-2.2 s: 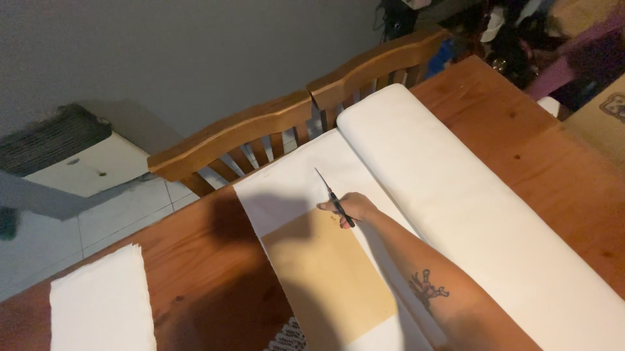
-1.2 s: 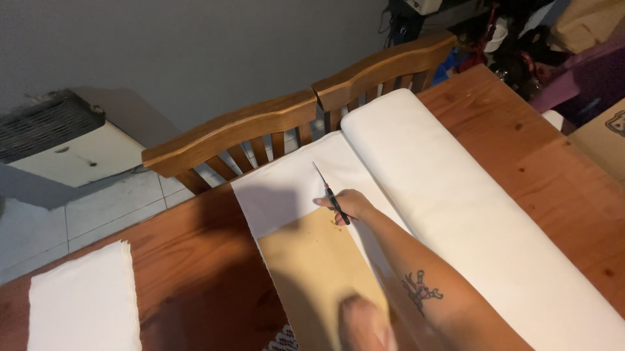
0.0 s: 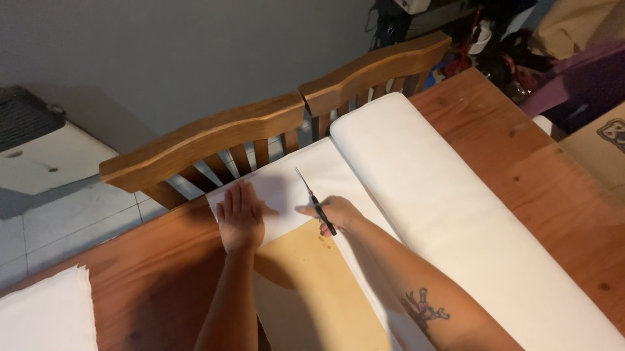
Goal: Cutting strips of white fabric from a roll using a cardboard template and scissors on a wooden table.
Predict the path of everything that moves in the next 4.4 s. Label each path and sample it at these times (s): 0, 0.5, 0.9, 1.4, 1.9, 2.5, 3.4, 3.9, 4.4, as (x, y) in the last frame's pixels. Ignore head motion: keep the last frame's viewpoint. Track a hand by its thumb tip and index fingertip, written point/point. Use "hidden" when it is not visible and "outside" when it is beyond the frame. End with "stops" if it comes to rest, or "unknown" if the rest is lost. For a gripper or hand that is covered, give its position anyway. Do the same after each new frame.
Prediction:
black and red scissors: (315, 202) (311, 197) (309, 195) (306, 188) (303, 182) (298, 176) (375, 325) hidden hidden
white fabric strip: (269, 202) (269, 202) (269, 202) (269, 202) (269, 202) (269, 202) (269, 202) (269, 202) (317, 328)
left hand: (256, 206)/(244, 187) (257, 206)/(244, 187) (258, 206)/(244, 187) (256, 207)/(243, 187) (254, 206)/(242, 185) (255, 207)/(243, 185) (256, 207)/(243, 187) (260, 313)/(243, 308) outside
right hand: (298, 213)/(316, 222) (295, 209)/(313, 218) (293, 207)/(310, 213) (290, 199)/(308, 204) (285, 191)/(303, 196) (278, 181)/(298, 187) (355, 329)/(381, 331) unknown

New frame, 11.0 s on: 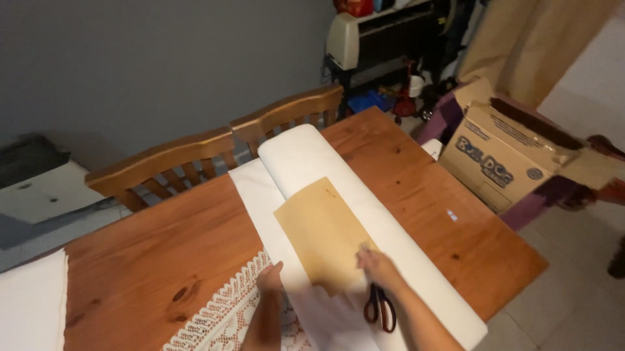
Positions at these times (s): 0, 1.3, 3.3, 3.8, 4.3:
tan cardboard template: (325, 234) outside stops
roll of white fabric: (363, 234) (256, 268) (289, 284) (334, 239) (332, 233)
left hand: (281, 263)/(273, 267) (176, 314)/(172, 316) outside unknown
right hand: (360, 254)/(359, 266) (283, 292)/(307, 289) (314, 315)/(331, 288) (374, 261)/(387, 258) (373, 253)/(390, 238)

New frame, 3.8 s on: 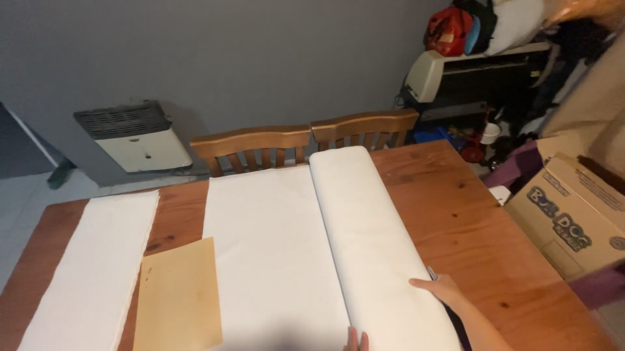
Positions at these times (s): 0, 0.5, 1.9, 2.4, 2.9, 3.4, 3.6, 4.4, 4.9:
black and red scissors: (413, 310) (413, 310) (413, 310) (413, 310) (413, 310) (413, 310) (413, 310) (417, 297) outside
tan cardboard template: (179, 297) (179, 297) (238, 350) outside outside outside outside outside outside
right hand: (410, 282)/(424, 286) (411, 275)/(430, 268) outside outside outside outside outside (420, 312)/(437, 310) outside

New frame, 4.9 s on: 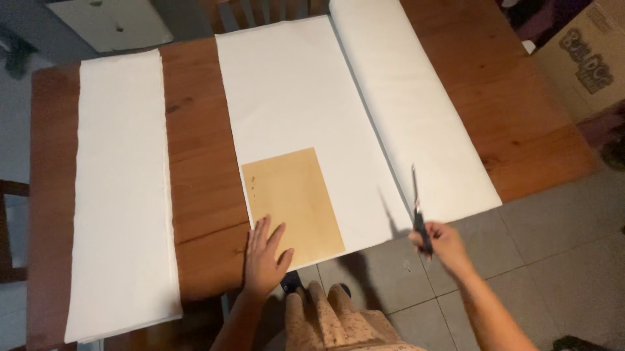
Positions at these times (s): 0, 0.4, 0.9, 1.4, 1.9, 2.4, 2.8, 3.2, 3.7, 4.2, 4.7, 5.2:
black and red scissors: (419, 216) (375, 302) (365, 295) (363, 294) (357, 280) (354, 280) (354, 273) (355, 272) (352, 267) (351, 262) (350, 255) (349, 249)
left hand: (291, 249)/(284, 224) (329, 240)/(324, 214) stops
right hand: (411, 236)/(417, 238) (366, 315)/(378, 328) (354, 307)/(366, 317) (353, 306)/(366, 316) (344, 291)/(360, 304) (342, 291)/(361, 303) (340, 285)/(361, 296) (340, 284)/(360, 297) (337, 277)/(355, 291) (336, 272)/(355, 287) (333, 265)/(354, 280) (331, 258)/(349, 275)

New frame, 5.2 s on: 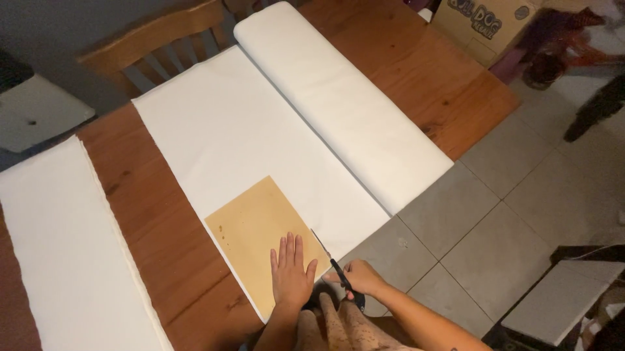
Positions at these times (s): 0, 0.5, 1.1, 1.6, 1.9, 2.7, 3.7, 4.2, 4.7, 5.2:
black and red scissors: (334, 263) (330, 258) (322, 249) (319, 245) (322, 248) (311, 236) (306, 230) (302, 224) (296, 218) (299, 217)
left hand: (315, 260)/(298, 236) (315, 260)/(299, 236) (313, 262)/(298, 236) (316, 261)/(297, 237) (316, 260)/(296, 236) (316, 261)/(296, 237) (317, 260)/(296, 239) (316, 261)/(296, 239) (316, 261)/(294, 238) (330, 277)/(324, 248)
right hand: (322, 278)/(344, 288) (317, 272)/(338, 284) (310, 261)/(332, 277) (306, 258)/(329, 272) (310, 260)/(334, 272) (298, 250)/(321, 263) (294, 240)/(320, 247) (289, 234)/(312, 245) (284, 230)/(304, 244) (284, 228)/(306, 238)

